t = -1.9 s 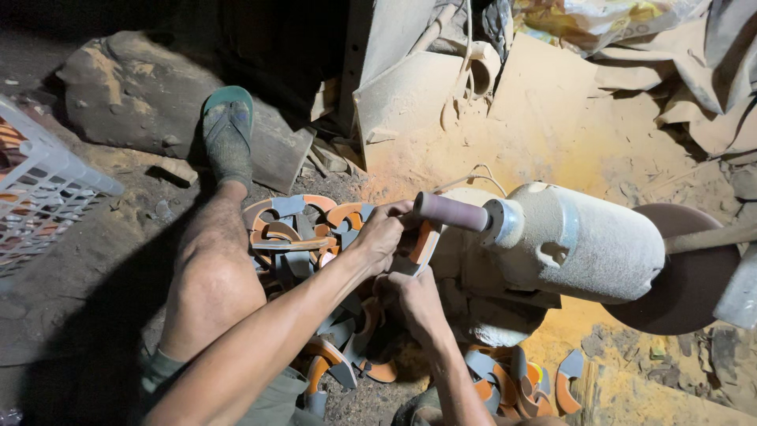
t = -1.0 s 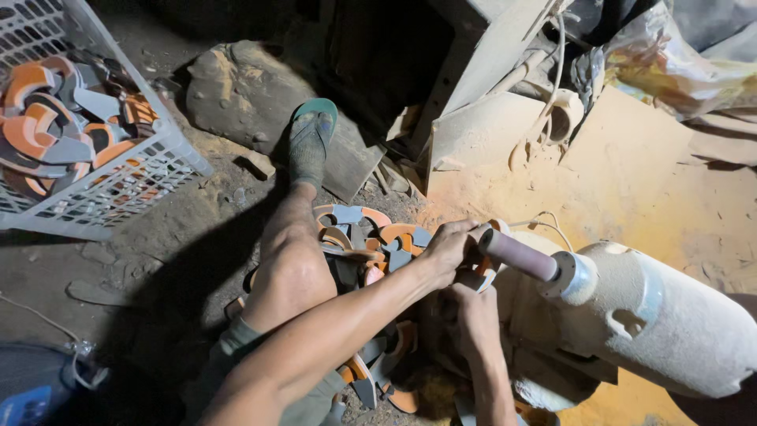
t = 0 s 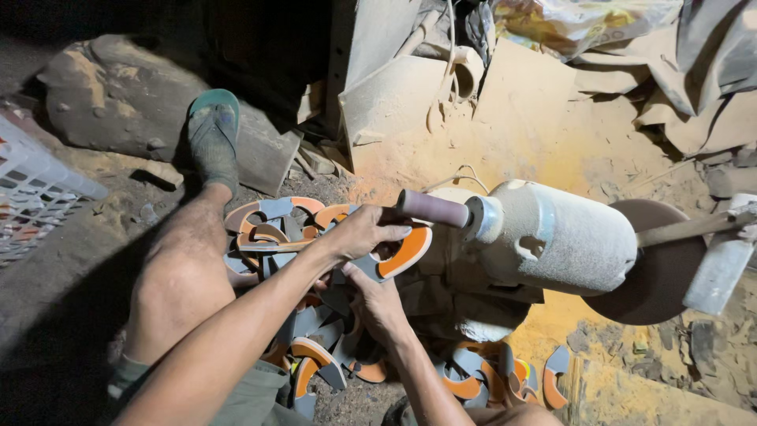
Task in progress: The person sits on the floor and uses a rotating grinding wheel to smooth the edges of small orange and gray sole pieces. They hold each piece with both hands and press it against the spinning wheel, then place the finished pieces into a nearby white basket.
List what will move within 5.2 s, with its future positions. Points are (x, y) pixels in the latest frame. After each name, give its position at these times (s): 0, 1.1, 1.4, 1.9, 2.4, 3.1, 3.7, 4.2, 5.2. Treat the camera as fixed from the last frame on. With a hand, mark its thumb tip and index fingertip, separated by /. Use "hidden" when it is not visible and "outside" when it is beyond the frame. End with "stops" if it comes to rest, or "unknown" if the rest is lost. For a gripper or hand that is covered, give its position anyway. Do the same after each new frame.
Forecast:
curved orange and gray sole piece: (400, 257) (404, 213) (400, 243) (405, 253) (416, 257) (420, 253) (415, 226) (415, 234) (415, 257)
left hand: (408, 233)/(415, 226) (405, 178)/(409, 184) (395, 213)/(409, 208) (397, 220)/(416, 222) (402, 227)/(421, 224) (404, 210)/(419, 203) (407, 177)/(417, 177) (400, 188)/(415, 193) (408, 214)/(416, 210)
right hand: (347, 266)/(348, 254) (380, 237)/(372, 241) (365, 261)/(359, 261) (406, 281)/(405, 282) (434, 266)/(426, 272) (433, 251)/(424, 271) (423, 239)/(414, 244) (428, 245)/(412, 261) (426, 254)/(410, 269)

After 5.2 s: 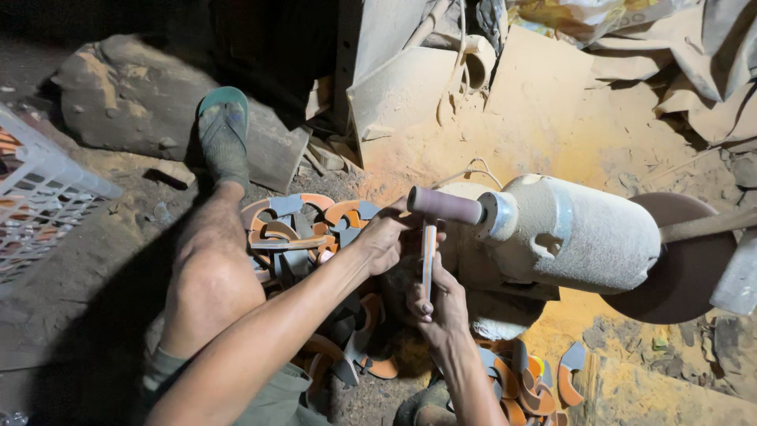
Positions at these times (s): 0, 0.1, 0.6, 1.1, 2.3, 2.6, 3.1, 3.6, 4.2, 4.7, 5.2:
curved orange and gray sole piece: (428, 258) (427, 254) (428, 226) (425, 260) (414, 248) (413, 249) (420, 244) (424, 223) (440, 190) (438, 189) (432, 213)
left hand: (420, 214)/(429, 210) (416, 192)/(427, 199) (422, 172)/(431, 173) (418, 224)/(432, 220) (410, 215)/(419, 225) (414, 206)/(426, 218) (413, 223)/(425, 235) (410, 215)/(420, 218) (423, 201)/(430, 197) (421, 203)/(431, 199) (418, 213)/(426, 212)
right hand: (440, 255)/(424, 271) (438, 247)/(422, 260) (431, 241)/(420, 247) (433, 270)/(421, 274) (424, 237)/(409, 249) (417, 244)/(407, 248) (432, 245)/(406, 259) (402, 252)/(401, 253) (411, 229)/(408, 249) (410, 236)/(407, 246) (412, 247)/(411, 255)

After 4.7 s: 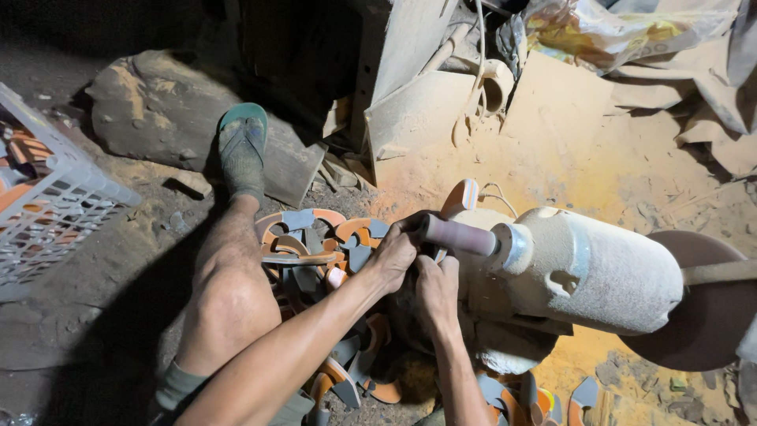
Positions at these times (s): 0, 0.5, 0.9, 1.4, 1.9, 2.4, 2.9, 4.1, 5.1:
curved orange and gray sole piece: (452, 211) (445, 235) (446, 230) (435, 259) (443, 236) (433, 266) (452, 224) (446, 228) (430, 266)
left hand: (433, 224)/(444, 220) (430, 234)/(439, 233) (438, 224)/(447, 215) (431, 252)/(432, 265) (435, 228)/(444, 224) (423, 255)/(433, 265) (443, 221)/(452, 220) (437, 223)/(443, 221) (417, 252)/(426, 250)
right hand: (421, 257)/(418, 267) (423, 269)/(422, 277) (427, 261)/(445, 268) (426, 285)/(443, 298) (425, 261)/(441, 270) (434, 292)/(439, 295) (440, 260)/(446, 268) (438, 263)/(434, 261) (444, 294)/(439, 283)

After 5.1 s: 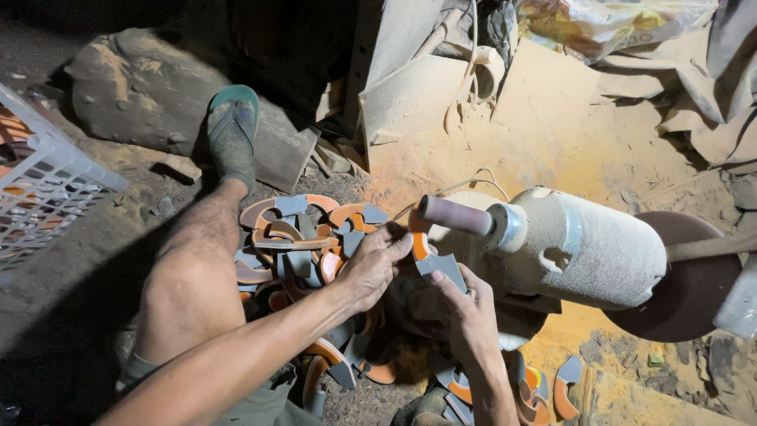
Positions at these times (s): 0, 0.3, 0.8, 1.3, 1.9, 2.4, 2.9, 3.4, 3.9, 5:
curved orange and gray sole piece: (423, 251) (418, 274) (435, 216) (427, 256) (429, 240) (428, 234) (425, 253) (430, 235) (426, 237) (422, 243)
left hand: (411, 238)/(420, 236) (403, 260)/(399, 263) (421, 211)/(430, 202) (419, 246)/(426, 251) (434, 177)/(441, 188) (435, 169)/(445, 176) (426, 193)/(435, 203) (420, 168)/(436, 169) (427, 175)/(438, 181) (422, 180)/(432, 184)
right hand: (438, 278)/(432, 268) (438, 299)/(432, 296) (434, 246)/(435, 247) (433, 282)/(442, 287) (437, 247)/(421, 246) (436, 245)/(427, 251) (434, 262)/(417, 258) (443, 245)/(434, 247) (437, 247)/(429, 259) (433, 254)/(418, 252)

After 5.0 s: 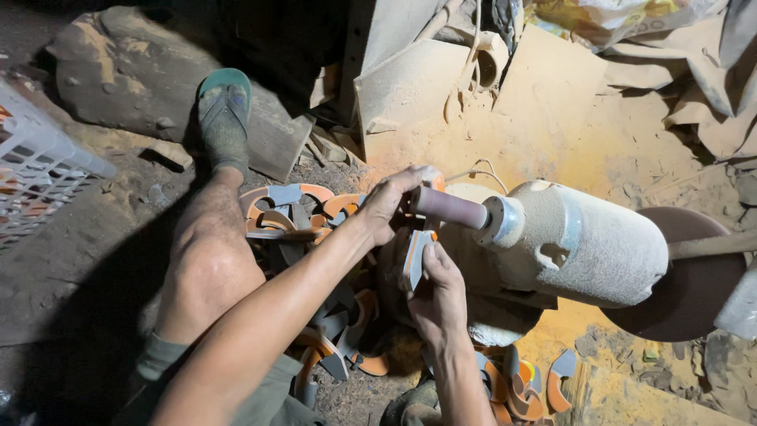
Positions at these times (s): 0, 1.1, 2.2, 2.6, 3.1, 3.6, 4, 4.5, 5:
curved orange and gray sole piece: (421, 234) (413, 264) (422, 253) (419, 231) (448, 191) (448, 188) (447, 192) (424, 194) (432, 191)
left hand: (423, 169)/(433, 173) (422, 205)/(434, 228) (420, 221)/(434, 226) (404, 207)/(421, 216) (429, 200)/(439, 193) (430, 201)/(434, 197) (426, 201)/(438, 196) (421, 214)/(428, 212) (424, 209)/(428, 210)
right hand: (432, 246)/(416, 244) (405, 272)/(394, 271) (430, 250)/(405, 266) (394, 253)/(395, 259) (406, 228)/(403, 240) (407, 233)/(404, 249) (405, 234)/(401, 240) (422, 243)/(429, 250) (421, 239)/(426, 247)

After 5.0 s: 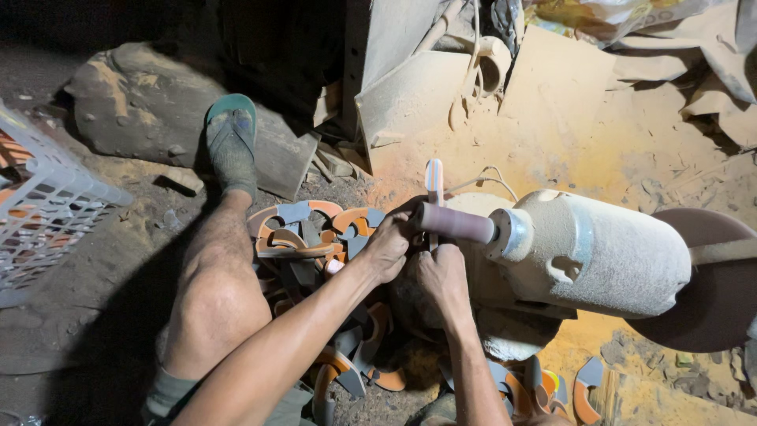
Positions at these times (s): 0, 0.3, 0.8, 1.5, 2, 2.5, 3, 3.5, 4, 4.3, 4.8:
curved orange and gray sole piece: (434, 201) (436, 202) (415, 259) (435, 260) (435, 241) (434, 237) (428, 262) (433, 240) (430, 251) (431, 267) (419, 246)
left hand: (426, 220)/(430, 221) (424, 220)/(435, 218) (410, 251)/(401, 243) (425, 216)/(435, 205) (430, 196)/(441, 202) (434, 205)/(442, 199) (421, 233)/(426, 221) (431, 209)/(437, 199) (429, 213)/(437, 209) (428, 243)/(440, 237) (421, 205)/(427, 197)
right hand: (426, 250)/(432, 258) (423, 254)/(430, 265) (449, 263)/(438, 282) (414, 272)/(420, 282) (411, 247)/(416, 263) (412, 246)/(414, 261) (401, 270)/(407, 289) (408, 250)/(411, 266) (406, 260)/(412, 279) (400, 286)/(415, 309) (405, 243)/(409, 255)

